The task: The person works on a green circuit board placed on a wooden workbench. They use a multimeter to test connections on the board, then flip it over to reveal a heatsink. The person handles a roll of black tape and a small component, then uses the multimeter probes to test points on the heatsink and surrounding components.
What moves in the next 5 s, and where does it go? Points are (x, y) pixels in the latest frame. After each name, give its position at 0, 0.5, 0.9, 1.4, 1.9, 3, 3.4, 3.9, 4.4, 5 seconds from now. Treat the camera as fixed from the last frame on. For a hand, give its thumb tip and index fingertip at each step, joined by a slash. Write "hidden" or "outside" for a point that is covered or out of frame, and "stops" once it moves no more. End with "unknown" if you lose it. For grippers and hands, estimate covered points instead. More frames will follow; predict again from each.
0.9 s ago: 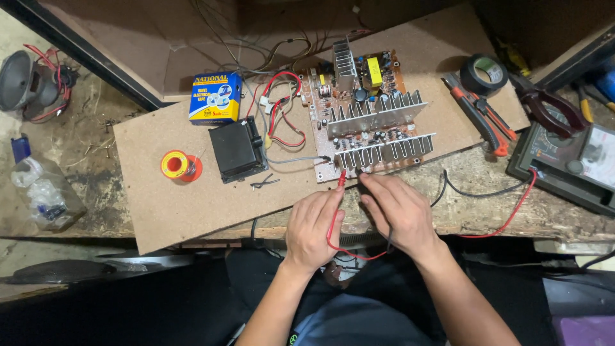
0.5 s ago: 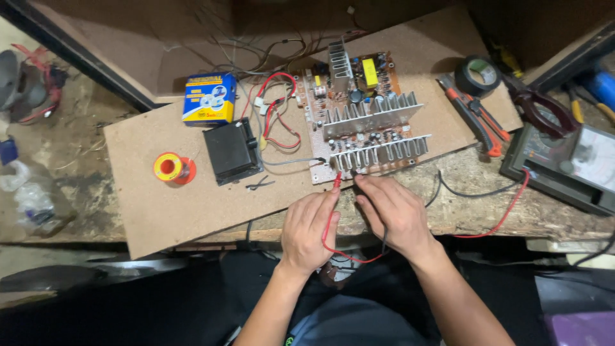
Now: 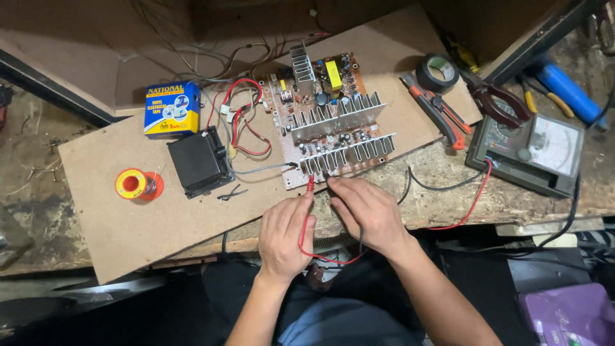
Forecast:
red multimeter probe: (310, 187) (330, 248) (424, 165) (408, 168) (404, 168) (236, 105) (244, 105) (246, 106) (249, 105) (251, 105)
black multimeter probe: (331, 182) (341, 198) (469, 164) (442, 159) (431, 165) (291, 61) (286, 71) stops
left hand: (313, 217)/(312, 195) (337, 241)/(339, 220) (277, 195)/(272, 174) (294, 166)/(292, 166) (295, 170)/(293, 166) (241, 107)/(234, 96) (248, 104)/(246, 100) stops
right hand: (330, 199)/(328, 186) (348, 221)/(328, 202) (455, 169)/(452, 157) (433, 171)/(427, 162) (417, 176)/(417, 165) (269, 72)/(264, 62) (273, 78)/(275, 75) (276, 78)/(279, 76) (275, 73)/(278, 73) (271, 73)/(278, 72)

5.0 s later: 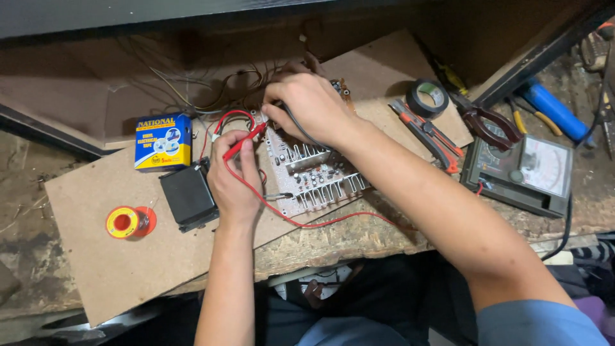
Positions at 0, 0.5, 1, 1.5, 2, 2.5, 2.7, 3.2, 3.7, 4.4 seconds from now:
red multimeter probe: (245, 141) (237, 139) (242, 138) (242, 139) (241, 143) (242, 136) (242, 136) (243, 136) (243, 136) (229, 146)
left hand: (244, 143)/(244, 136) (239, 142)/(237, 131) (245, 143)/(243, 130) (245, 143)/(244, 131) (241, 147)/(243, 136) (245, 140)/(244, 125) (246, 140)/(246, 126) (247, 140)/(245, 125) (247, 139)/(246, 123) (235, 142)/(234, 125)
right hand: (265, 108)/(271, 106) (263, 108)/(269, 108) (266, 112)/(270, 111) (265, 112)/(271, 111) (261, 110)/(267, 106) (263, 108)/(264, 101) (263, 108)/(264, 99) (262, 108)/(263, 100) (271, 106)/(266, 101) (260, 98)/(255, 88)

